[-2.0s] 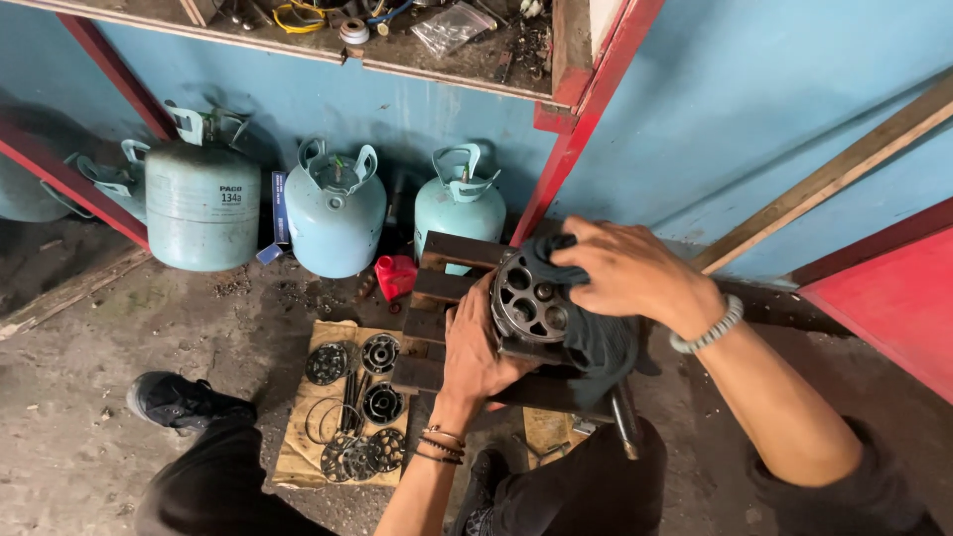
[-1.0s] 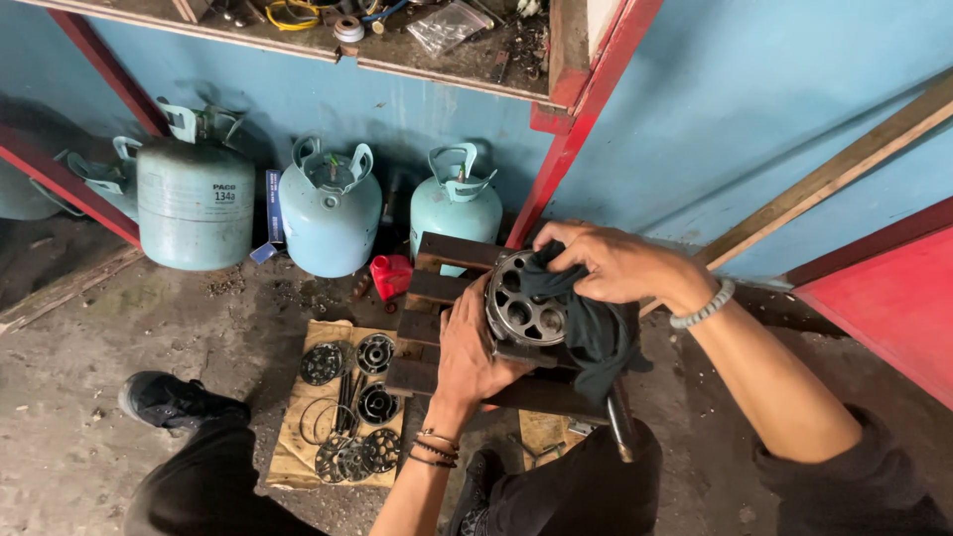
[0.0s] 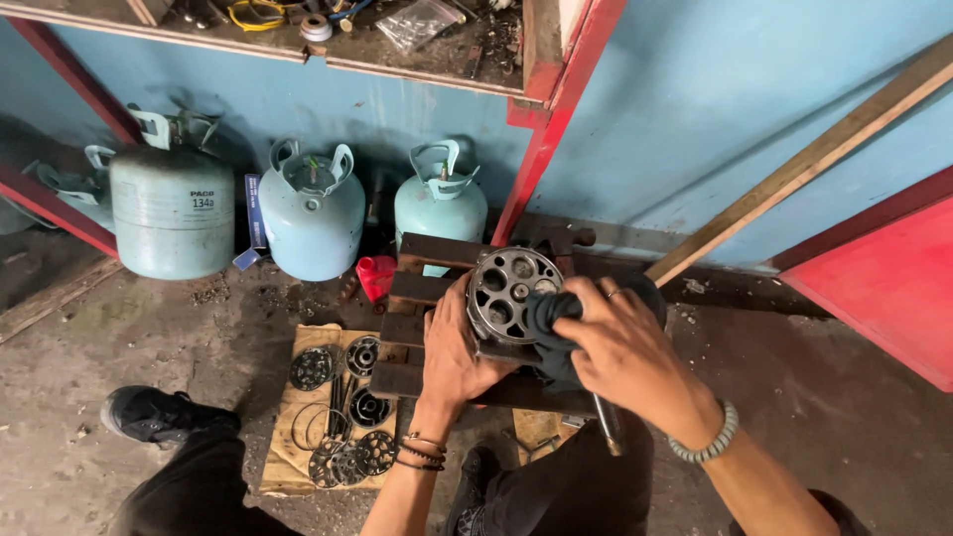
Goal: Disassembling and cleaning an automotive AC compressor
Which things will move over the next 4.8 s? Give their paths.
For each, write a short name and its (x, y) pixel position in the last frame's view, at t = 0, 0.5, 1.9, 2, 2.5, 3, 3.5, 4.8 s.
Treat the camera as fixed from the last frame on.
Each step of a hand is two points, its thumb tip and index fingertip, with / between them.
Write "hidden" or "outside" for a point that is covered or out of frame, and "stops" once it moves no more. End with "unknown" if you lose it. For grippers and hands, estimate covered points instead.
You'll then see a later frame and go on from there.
dark cleaning rag: (557, 331) (556, 332) (561, 321) (559, 328) (575, 326) stops
right hand: (585, 346)/(563, 335) (585, 349)/(572, 342) (579, 334)/(563, 320) (577, 341)/(560, 327) (588, 326)/(575, 307) (591, 314)/(581, 301) (592, 308)/(582, 291) (565, 286)/(551, 270)

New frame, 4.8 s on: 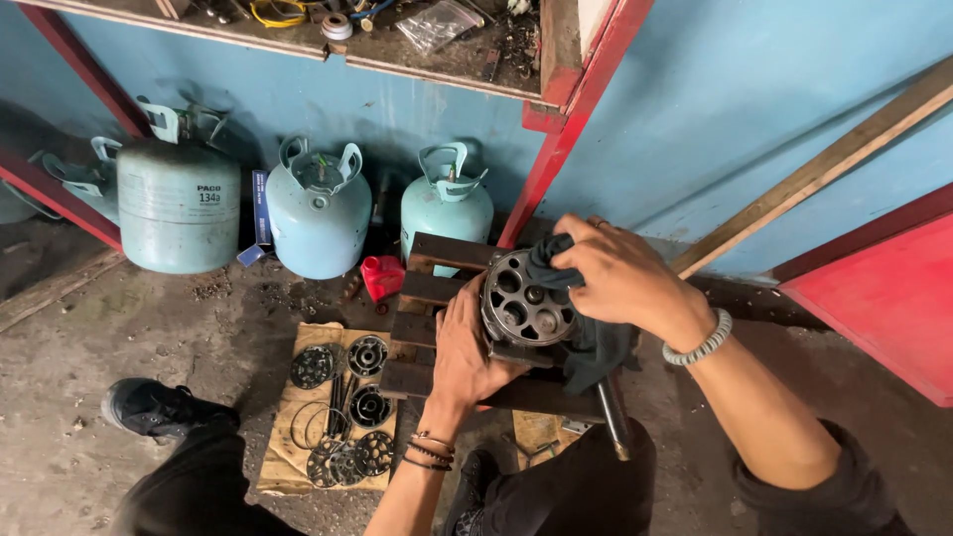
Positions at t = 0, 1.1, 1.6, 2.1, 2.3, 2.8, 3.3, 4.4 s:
dark cleaning rag: (593, 331) (561, 299) (563, 301) (562, 300) (587, 331) (577, 323) (589, 318) (585, 326)
right hand: (578, 290)/(563, 273) (524, 306)/(535, 297) (517, 308)/(538, 298) (511, 295)/(541, 299) (515, 286)/(541, 300) (510, 292)/(544, 297) (533, 265)/(561, 278) (551, 287)/(590, 291)

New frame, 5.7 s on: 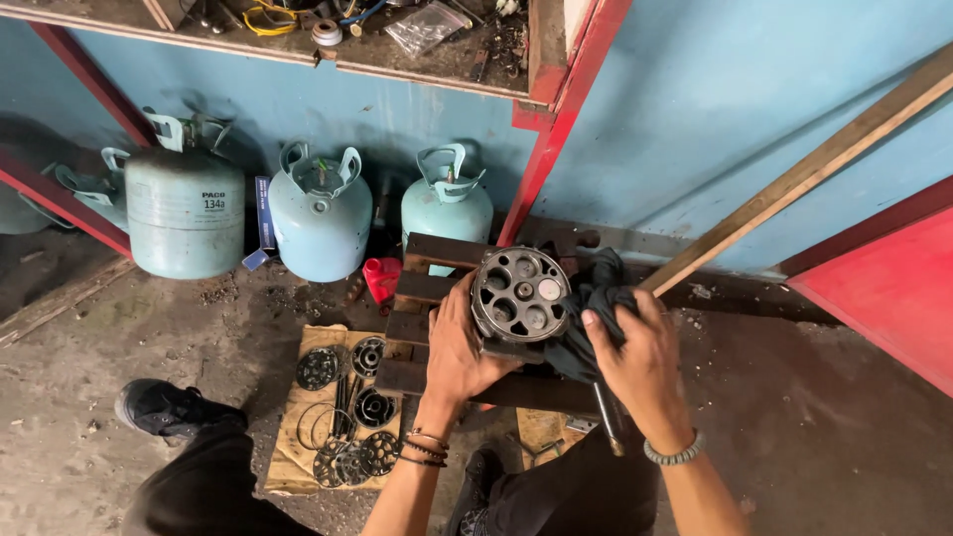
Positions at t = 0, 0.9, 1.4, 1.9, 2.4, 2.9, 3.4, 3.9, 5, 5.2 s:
dark cleaning rag: (590, 313) (573, 330) (565, 334) (548, 322) (563, 328) (568, 327) (561, 310) (618, 305) (625, 322) (602, 320)
left hand: (526, 361)/(481, 274) (526, 360)/(478, 274) (523, 357)/(476, 272) (524, 353)/(478, 270) (524, 357)/(480, 268) (528, 354)/(480, 269) (528, 352)/(476, 264) (531, 403)/(519, 411) (666, 315)/(661, 281) (598, 435)/(612, 389)
right hand: (577, 316)/(595, 323) (581, 321)/(596, 323) (558, 319)/(550, 296) (534, 327)/(548, 321) (517, 289)/(525, 304) (486, 295)/(513, 308) (560, 253)/(577, 260) (681, 280)/(668, 290) (679, 322)/(693, 291) (635, 309)/(637, 296)

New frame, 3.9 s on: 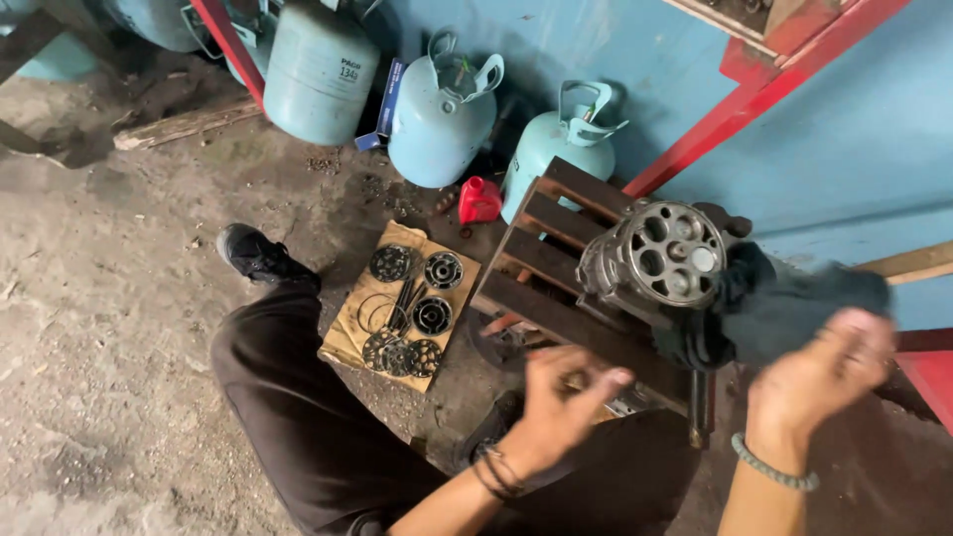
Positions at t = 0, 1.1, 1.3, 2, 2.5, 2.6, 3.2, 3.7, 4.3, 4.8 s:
dark cleaning rag: (774, 310) (783, 327) (737, 322) (681, 326) stops
left hand: (635, 377)/(616, 380) (818, 339)/(831, 302) (699, 432)/(742, 391) (458, 336)/(459, 319) (363, 288)/(364, 275) (356, 300)/(356, 288) (361, 353)/(357, 346) (369, 341)/(364, 325) (376, 333)/(373, 328) (379, 335)/(376, 334)
right hand: (842, 310)/(815, 316) (818, 353)/(844, 326) (763, 324)/(769, 312) (719, 314)/(743, 297) (647, 382)/(670, 388) (564, 402)/(574, 410) (393, 358)/(398, 340) (405, 360)/(413, 348) stops

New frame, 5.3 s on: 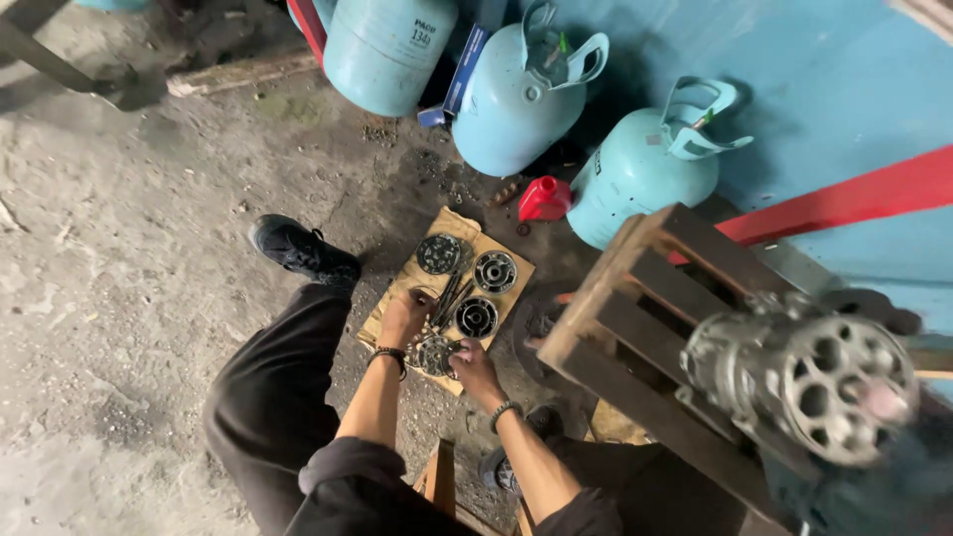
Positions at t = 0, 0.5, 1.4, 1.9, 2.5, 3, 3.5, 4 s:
thin black rubber O-ring: (424, 308) (472, 406) (886, 486) (879, 457) (917, 470) (931, 482) outside (927, 465)
left hand: (434, 305)/(428, 304) (434, 385)/(429, 385) (823, 440)/(801, 438) (804, 402)/(785, 400) (835, 415)/(815, 419) (835, 418)/(819, 422) (868, 433)/(858, 442) (853, 429)/(842, 430)
right hand: (453, 357)/(462, 344) (498, 416)/(484, 409) (937, 490)/(913, 481) (919, 452)/(910, 446) (934, 474)/(909, 468) outside/(934, 464) outside (943, 436)/(928, 428)

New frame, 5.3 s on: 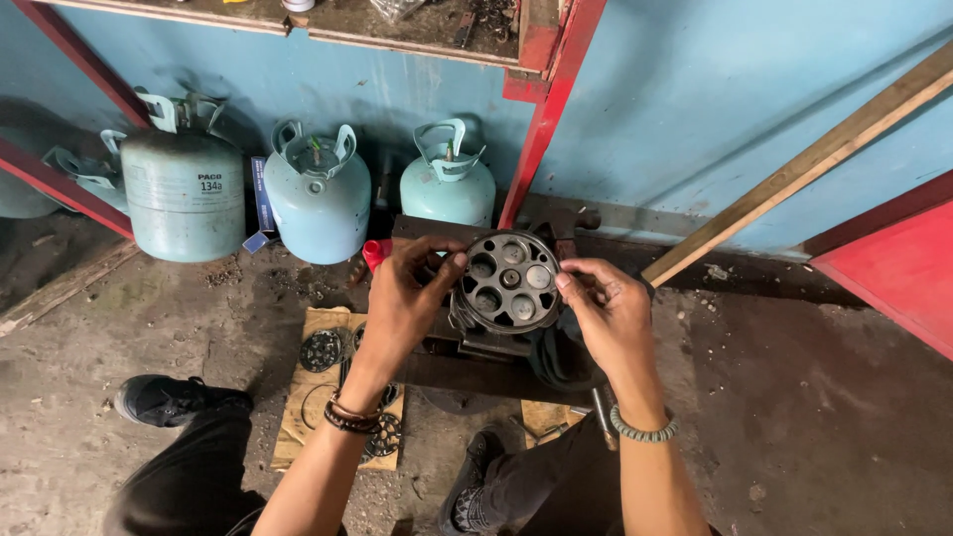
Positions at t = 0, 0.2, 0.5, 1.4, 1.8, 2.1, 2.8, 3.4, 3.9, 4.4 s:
left hand: (460, 261)/(464, 251) (462, 262)/(464, 254) (459, 266)/(464, 254) (461, 262)/(487, 244) (459, 261)/(492, 237) (462, 256)/(494, 234) (470, 295)/(471, 252) (468, 291)/(466, 249) (464, 276)/(464, 249) (504, 333)/(474, 244)
right hand: (557, 279)/(558, 268) (558, 282)/(557, 267) (559, 283)/(556, 267) (547, 253)/(532, 243) (550, 261)/(531, 255) (549, 260)/(534, 260) (546, 247)/(539, 233) (550, 261)/(550, 232) (553, 266)/(556, 245) (550, 306)/(558, 245)

